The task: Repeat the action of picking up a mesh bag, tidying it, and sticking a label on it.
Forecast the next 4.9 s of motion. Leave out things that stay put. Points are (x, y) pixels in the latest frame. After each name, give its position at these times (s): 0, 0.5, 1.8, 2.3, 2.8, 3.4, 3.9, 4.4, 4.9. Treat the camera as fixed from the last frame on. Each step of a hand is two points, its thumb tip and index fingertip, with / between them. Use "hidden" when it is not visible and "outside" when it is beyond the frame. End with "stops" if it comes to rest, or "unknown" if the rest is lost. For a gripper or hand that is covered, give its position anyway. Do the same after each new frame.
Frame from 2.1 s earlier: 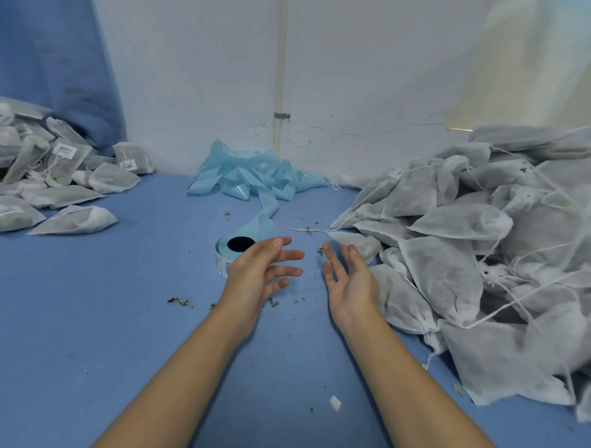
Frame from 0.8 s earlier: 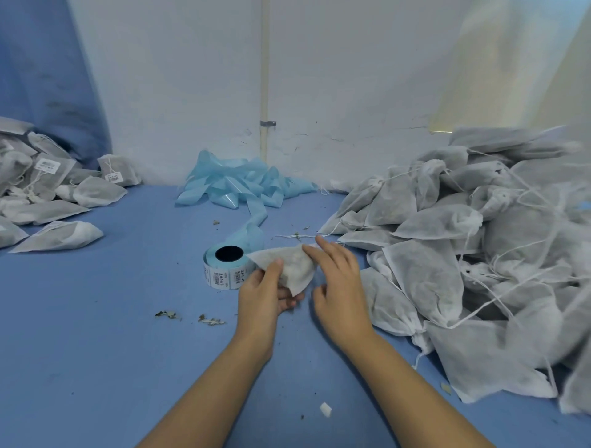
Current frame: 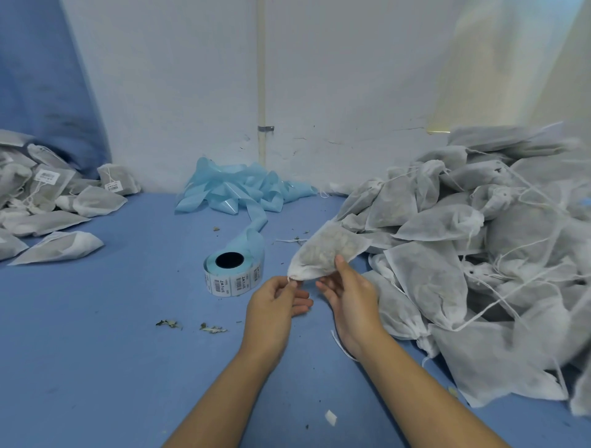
white mesh drawstring bag: (325, 250) (309, 257) (313, 252) (303, 247) (290, 262) (297, 266) stops
left hand: (290, 280)/(301, 283) (292, 287)/(302, 277) (287, 280)/(291, 284) (303, 282)/(308, 285) (302, 283)/(306, 283) (282, 272)/(288, 282) (290, 273)/(296, 281) (295, 275)/(300, 285) (289, 269)/(293, 277)
right hand: (335, 258)/(323, 265) (319, 269)/(308, 270) (317, 265)/(310, 268) (310, 277)/(305, 270) (316, 271)/(308, 259) (300, 277)/(297, 273) (298, 281)/(292, 280) (309, 271)/(308, 266) (292, 282)/(289, 284)

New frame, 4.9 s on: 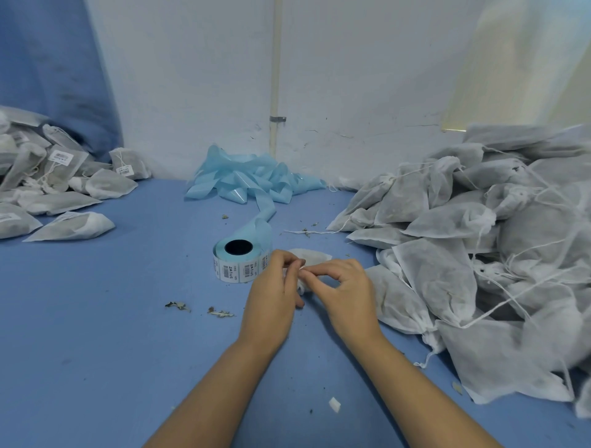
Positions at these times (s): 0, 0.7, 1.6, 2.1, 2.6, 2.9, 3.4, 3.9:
white mesh drawstring bag: (308, 259) (307, 252) (308, 253) (308, 255) (312, 256) (303, 247) (290, 251) (287, 253)
left hand: (298, 258)/(302, 266) (302, 260)/(309, 265) (296, 260)/(302, 266) (294, 260)/(299, 265) (290, 285)/(301, 256) (296, 263)/(296, 264) (247, 247)/(255, 238) (297, 260)/(273, 242)
right hand: (301, 271)/(297, 273) (305, 268)/(307, 270) (317, 260)/(311, 263) (313, 259)/(318, 266) (311, 265)/(319, 264) (316, 265)/(320, 267) (308, 262)/(315, 261) (310, 262)/(315, 262)

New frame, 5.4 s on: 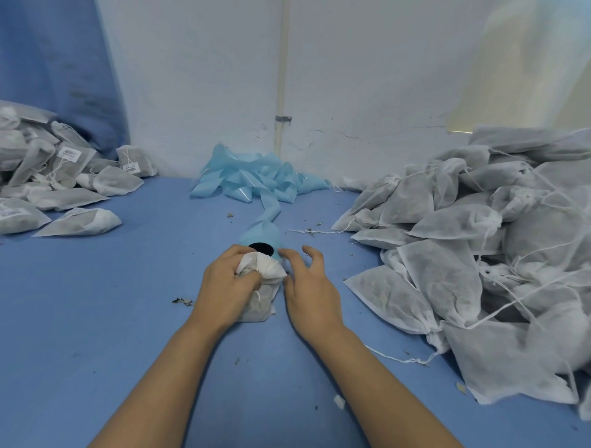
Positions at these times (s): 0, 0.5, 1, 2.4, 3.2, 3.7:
white mesh drawstring bag: (260, 287) (264, 285) (274, 293) (272, 277) (259, 244) (274, 254)
roll of barcode labels on blue backing: (261, 248) (245, 245) (233, 250) stops
white barcode label: hidden hidden hidden (317, 250) (274, 251) (287, 266)
left hand: (256, 275)/(264, 267) (252, 267)/(260, 269) (273, 276)/(284, 260) (265, 268)/(272, 234) (259, 235)/(254, 227) (272, 238)/(266, 224)
right hand: (292, 276)/(282, 247) (315, 261)/(316, 260) (319, 258)/(311, 255) (331, 248)/(326, 246) (280, 265)/(278, 256) (281, 262)/(297, 237)

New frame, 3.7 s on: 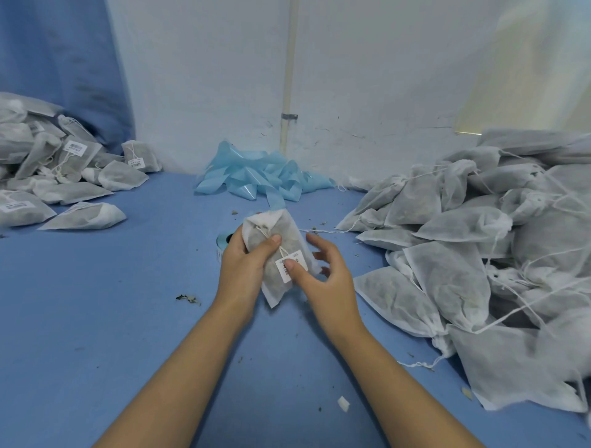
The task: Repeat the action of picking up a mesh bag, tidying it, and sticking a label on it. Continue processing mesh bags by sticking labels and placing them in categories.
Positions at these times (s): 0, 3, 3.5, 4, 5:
white mesh drawstring bag: (279, 253) (90, 227) stops
white mesh drawstring bag: hidden (314, 237) (304, 242) (295, 246) (300, 241)
white barcode label: (292, 265) (78, 216) stops
left hand: (277, 236)/(272, 222) (306, 255)/(320, 252) (309, 256)/(312, 269) (289, 258)/(293, 260) (304, 268)/(309, 261)

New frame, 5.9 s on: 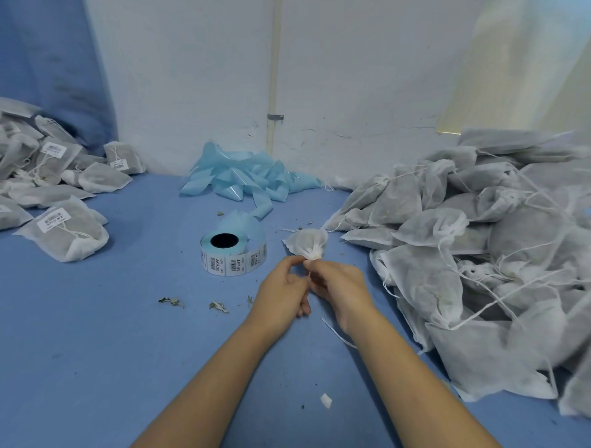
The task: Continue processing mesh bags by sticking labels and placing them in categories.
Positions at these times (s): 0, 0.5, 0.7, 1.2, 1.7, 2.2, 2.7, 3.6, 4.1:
white mesh drawstring bag: (307, 243) (308, 246) (306, 246) (310, 242) (293, 238) (292, 244) (299, 252) (299, 243) (298, 246)
left hand: (302, 282)/(311, 260) (293, 279)/(306, 257) (295, 279)/(305, 258) (290, 268)/(294, 273) (294, 264)/(288, 263) (301, 267)/(308, 268) (290, 259)/(295, 266) (299, 256)/(303, 261) (299, 260)/(304, 264)
right hand: (305, 265)/(305, 271) (307, 271)/(302, 276) (309, 271)/(305, 276) (323, 255)/(314, 255) (309, 260)/(307, 271) (316, 258)/(309, 242) (308, 259)/(307, 254) (303, 265)/(306, 271) (323, 255)/(321, 259)

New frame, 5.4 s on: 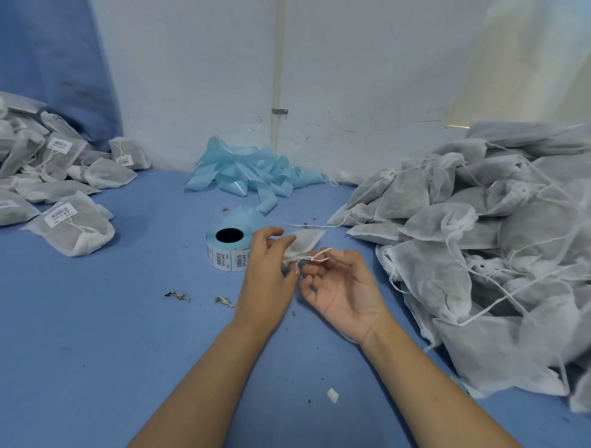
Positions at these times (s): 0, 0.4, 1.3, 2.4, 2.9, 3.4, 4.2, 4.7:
white mesh drawstring bag: (303, 244) (293, 245) (295, 245) (260, 273) (285, 286) (284, 286) (282, 272) (278, 246)
white barcode label: hidden hidden hidden hidden hidden (309, 252) (331, 247) (304, 236)
left hand: (289, 265)/(294, 239) (264, 241)/(265, 224) (302, 246)/(272, 234) (253, 258)/(247, 272) (280, 280)/(294, 266) (278, 280)/(281, 278) (274, 264)/(287, 247) (279, 240)/(270, 217)
right hand: (322, 255)/(319, 255) (313, 255)/(326, 255) (311, 254)/(318, 258) (298, 273)/(299, 272) (324, 261)/(323, 236) (307, 257)/(305, 248) (345, 247)/(343, 244) (311, 250)/(311, 234)

